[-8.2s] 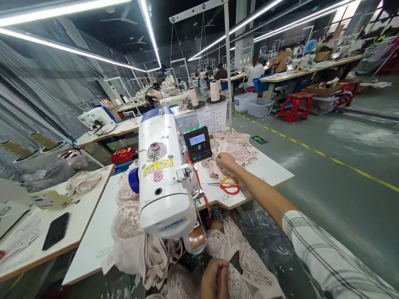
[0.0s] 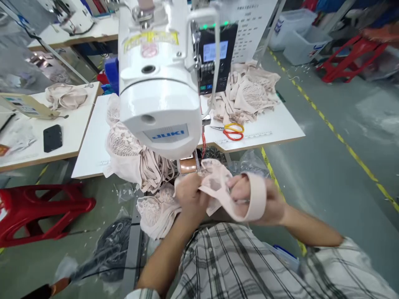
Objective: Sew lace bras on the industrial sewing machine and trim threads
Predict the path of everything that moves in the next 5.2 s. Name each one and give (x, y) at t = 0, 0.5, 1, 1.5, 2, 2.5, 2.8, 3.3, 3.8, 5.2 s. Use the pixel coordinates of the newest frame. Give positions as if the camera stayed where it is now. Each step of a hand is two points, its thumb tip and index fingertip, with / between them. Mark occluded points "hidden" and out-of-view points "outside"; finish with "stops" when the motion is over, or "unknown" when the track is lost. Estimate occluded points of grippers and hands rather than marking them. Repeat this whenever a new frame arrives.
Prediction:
pale pink lace bra: (216, 188) (231, 213) (201, 192) (200, 201) (199, 197) (193, 207) (200, 206) (196, 201) (198, 195) (193, 183)
left hand: (215, 178)/(213, 193) (218, 228)/(204, 232) (167, 189)/(170, 185) (194, 193)/(197, 190) (191, 195)/(196, 196) (187, 198)/(192, 199) (186, 197)/(189, 200) (188, 188)/(190, 191) (188, 189)/(191, 189) (179, 175)/(189, 170)

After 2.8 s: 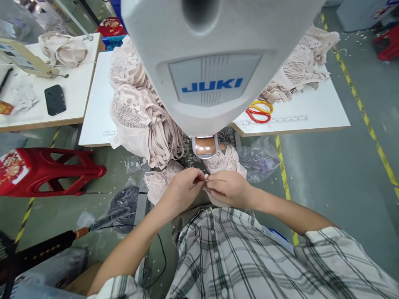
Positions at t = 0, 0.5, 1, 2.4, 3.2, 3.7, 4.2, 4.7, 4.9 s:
pale pink lace bra: (215, 193) (212, 188) (216, 182) (212, 168) (208, 162) (220, 155) (222, 153) (220, 154) (218, 154)
left hand: (200, 181)/(202, 184) (203, 172)/(204, 175) (205, 173)/(208, 174) (195, 156)/(208, 151) (193, 153)/(205, 147) (203, 148)/(205, 143) (201, 147)/(203, 146) (200, 149)/(203, 145) (197, 149)/(201, 143)
right hand: (208, 186)/(207, 191) (208, 181)/(202, 182) (215, 165)/(213, 169) (212, 143)/(220, 150) (216, 151)/(216, 137) (217, 135)/(209, 133) (216, 131)/(206, 129) stops

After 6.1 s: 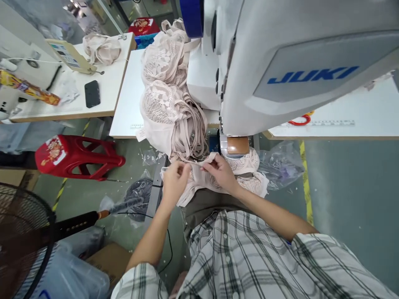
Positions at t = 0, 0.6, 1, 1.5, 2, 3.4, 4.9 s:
pale pink lace bra: (215, 181) (229, 183) (244, 181) (235, 182) (231, 183) (236, 177) (246, 156)
red and yellow scissors: (299, 120) (299, 120) (299, 120) (288, 163) (246, 180) (294, 127) hidden
left hand: (191, 164)/(191, 169) (214, 166)/(217, 170) (224, 165)/(220, 176) (222, 163)/(224, 167) (220, 167)/(222, 175) (217, 163)/(219, 161) (236, 146)/(235, 144)
right hand: (201, 163)/(203, 165) (216, 168)/(211, 164) (274, 133)/(263, 127) (282, 167)/(278, 154) (244, 184)/(239, 174) (288, 132)/(286, 124) (244, 119)/(251, 123)

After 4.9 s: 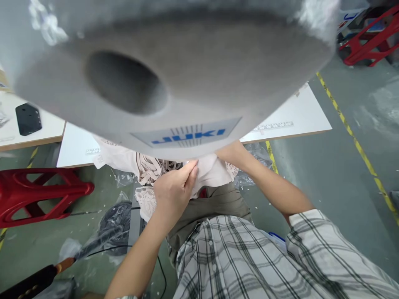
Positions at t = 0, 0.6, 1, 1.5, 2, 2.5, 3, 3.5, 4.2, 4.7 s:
pale pink lace bra: (206, 174) (207, 173) (213, 173) (206, 174) (204, 175) (202, 177) (201, 191) (250, 194) (223, 199) (214, 218)
left hand: (193, 168)/(195, 163) (194, 167)/(196, 164) (196, 169)/(197, 163) (192, 169)/(192, 163) (187, 168)/(187, 163) (183, 169)/(186, 165) (170, 196)/(173, 194) (233, 201)/(226, 191) (218, 197)/(202, 205) (213, 209)/(204, 221)
right hand: (198, 138)/(205, 141) (200, 138)/(202, 138) (201, 138)/(200, 137) (203, 141)/(202, 141) (203, 142)/(202, 142) (205, 146)/(207, 148) (221, 177)/(220, 165) (238, 198)/(244, 198) (258, 138)/(260, 139) (230, 193)/(222, 193)

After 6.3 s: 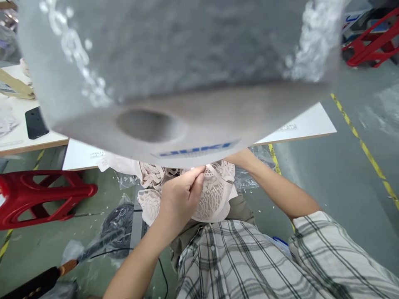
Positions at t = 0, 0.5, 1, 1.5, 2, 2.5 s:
pale pink lace bra: (211, 196) (213, 195) (216, 193) (216, 191) (214, 188) (210, 186)
left hand: (200, 174)/(205, 167) (203, 171)/(209, 173) (204, 171)/(209, 167) (200, 175)/(204, 169) (189, 176)/(194, 171) (183, 174)/(184, 169)

